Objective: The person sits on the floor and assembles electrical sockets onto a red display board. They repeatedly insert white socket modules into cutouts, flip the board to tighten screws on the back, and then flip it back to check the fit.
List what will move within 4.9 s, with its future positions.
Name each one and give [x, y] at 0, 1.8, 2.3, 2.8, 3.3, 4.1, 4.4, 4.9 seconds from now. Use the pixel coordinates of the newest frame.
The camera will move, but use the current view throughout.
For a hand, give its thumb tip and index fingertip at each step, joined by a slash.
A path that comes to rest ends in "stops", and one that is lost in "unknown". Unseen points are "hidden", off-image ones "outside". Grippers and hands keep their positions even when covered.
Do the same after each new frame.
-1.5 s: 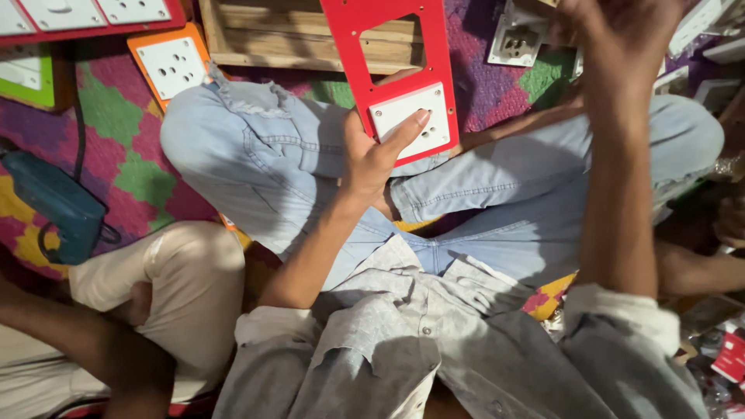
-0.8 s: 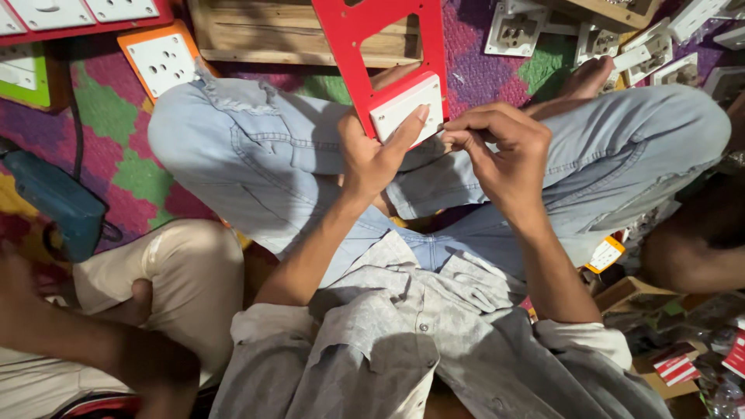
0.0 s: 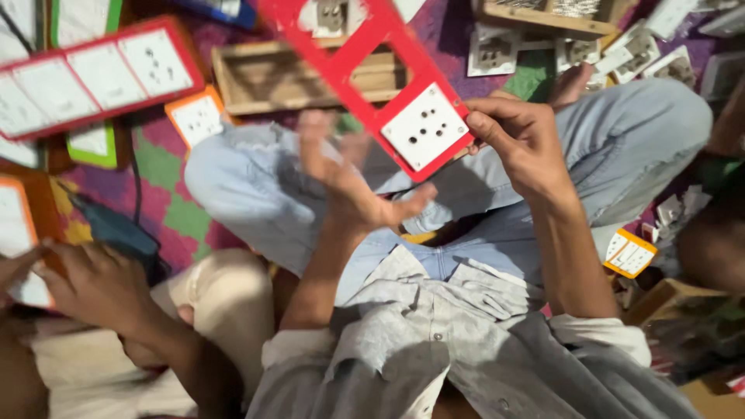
red display board with socket: [355, 52] [414, 172] [424, 173] [423, 175] [427, 172] [425, 170] [423, 170] [410, 128]
left hand: [432, 189]/[366, 120] [379, 118]/[437, 101] [394, 113]/[444, 105] [389, 110]/[443, 102] [391, 110]/[449, 98] [385, 110]/[446, 99] [383, 108]/[445, 96] [347, 108]/[381, 57]
right hand: [469, 123]/[458, 115] outside [465, 93]/[465, 76] [458, 114]/[466, 100] [468, 110]/[476, 80] [467, 111]/[464, 80] [461, 97]/[477, 74] [461, 132]/[469, 96]

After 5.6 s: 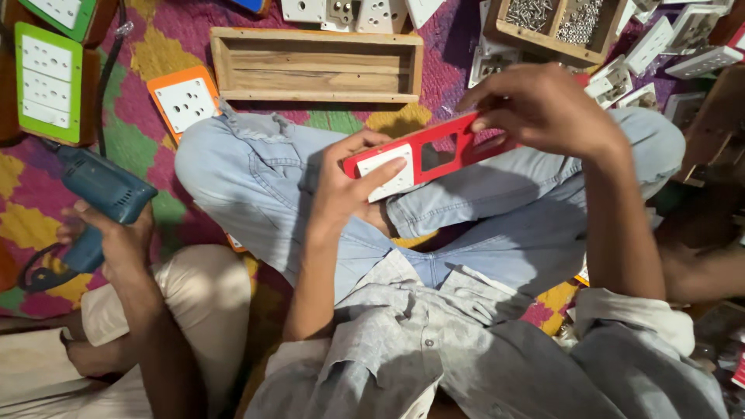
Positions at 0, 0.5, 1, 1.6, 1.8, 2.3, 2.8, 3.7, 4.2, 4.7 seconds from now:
red display board with socket: [463, 140] [448, 130] [439, 129] [436, 80] [436, 80] [446, 93] [442, 99] [470, 172] [463, 189] [464, 189]
white switch module: [424, 9] [426, 17] [427, 24] [448, 121] [431, 126] [422, 126] [421, 120] [433, 179] [437, 189] [435, 187]
left hand: [398, 164]/[394, 147] [395, 151]/[386, 143] [389, 143]/[381, 137] [365, 131]/[361, 120] [362, 128]/[359, 116] [377, 143]/[365, 126] [385, 144]/[368, 126] [393, 179]/[387, 160] [407, 187]/[387, 154] [418, 190]/[376, 146]

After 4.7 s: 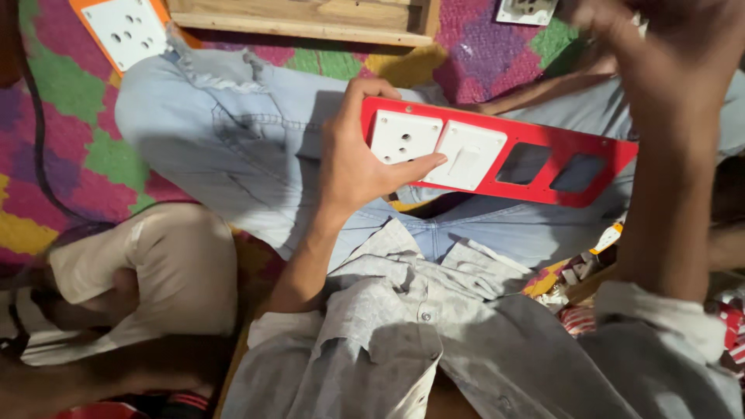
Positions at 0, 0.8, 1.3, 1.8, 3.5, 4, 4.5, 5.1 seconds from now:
red display board with socket: [498, 157] [497, 158] [495, 161] [493, 156] outside outside outside outside
white switch module: [464, 156] [467, 162] [470, 162] [464, 159] [381, 24] [400, 24] [408, 28] [407, 29]
left hand: [439, 155]/[391, 98] [449, 163]/[397, 110] [449, 167]/[398, 111] [445, 162]/[393, 107] [347, 84]/[415, 47] [360, 81]/[424, 44] [369, 81]/[423, 45] [366, 77]/[417, 41]
right hand: [564, 43]/[567, 38] [463, 149]/[474, 132] [470, 148]/[480, 114] [461, 130]/[476, 99] unknown

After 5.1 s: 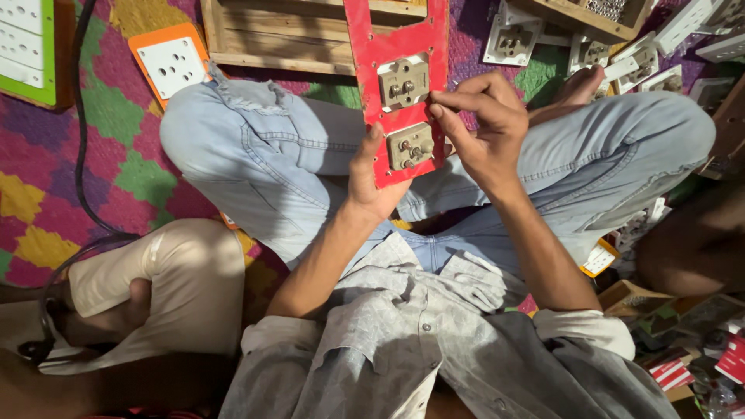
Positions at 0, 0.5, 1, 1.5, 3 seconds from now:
red display board with socket: [399, 47] [395, 45] [391, 40] [377, 36] [371, 36]
white switch module: [404, 84] [401, 82] [395, 78] [383, 75] [380, 75]
left hand: [371, 120]/[413, 93] [370, 118]/[413, 92] [362, 112]/[408, 88] [351, 111]/[401, 84] [346, 112]/[393, 82]
right hand: [433, 110]/[438, 92] [437, 108]/[437, 92] [423, 124]/[432, 93] [418, 122]/[420, 108] [417, 118]/[431, 84]

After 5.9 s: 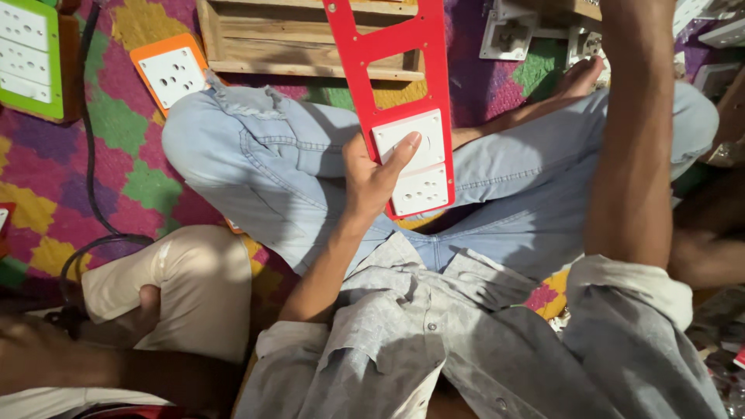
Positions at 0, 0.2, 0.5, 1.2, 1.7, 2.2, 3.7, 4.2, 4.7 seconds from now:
red display board with socket: [399, 99] [402, 104] [405, 107] [411, 107] [414, 105] [412, 103] [458, 157] [433, 63] [433, 68]
white switch module: [410, 143] [411, 143] [413, 145] [417, 148] [418, 147] [416, 148] [480, 158] [438, 27] [434, 34]
left hand: [415, 138]/[413, 127] [417, 138]/[415, 129] [419, 140]/[415, 128] [425, 145]/[420, 130] [425, 144]/[418, 129] [425, 146]/[418, 129] [441, 203]/[450, 122] [398, 56]/[467, 34] [398, 71]/[455, 47]

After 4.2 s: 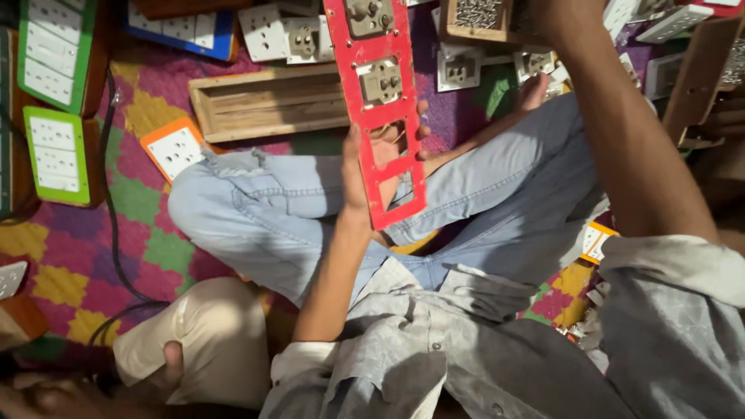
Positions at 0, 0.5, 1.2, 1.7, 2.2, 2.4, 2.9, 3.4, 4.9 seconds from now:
red display board with socket: [382, 111] [385, 114] [403, 127] [406, 129] [396, 130] [399, 129] [398, 130] [399, 129] [393, 163]
white switch module: [380, 83] [380, 87] [402, 96] [405, 99] [391, 98] [394, 98] [393, 100] [395, 99] [391, 156]
left hand: [350, 112]/[407, 82] [355, 122]/[402, 94] [374, 144]/[417, 122] [377, 146]/[423, 131] [363, 145]/[402, 118] [361, 146]/[402, 117] [360, 143]/[405, 119] [363, 147]/[404, 118] [404, 156]/[396, 136]

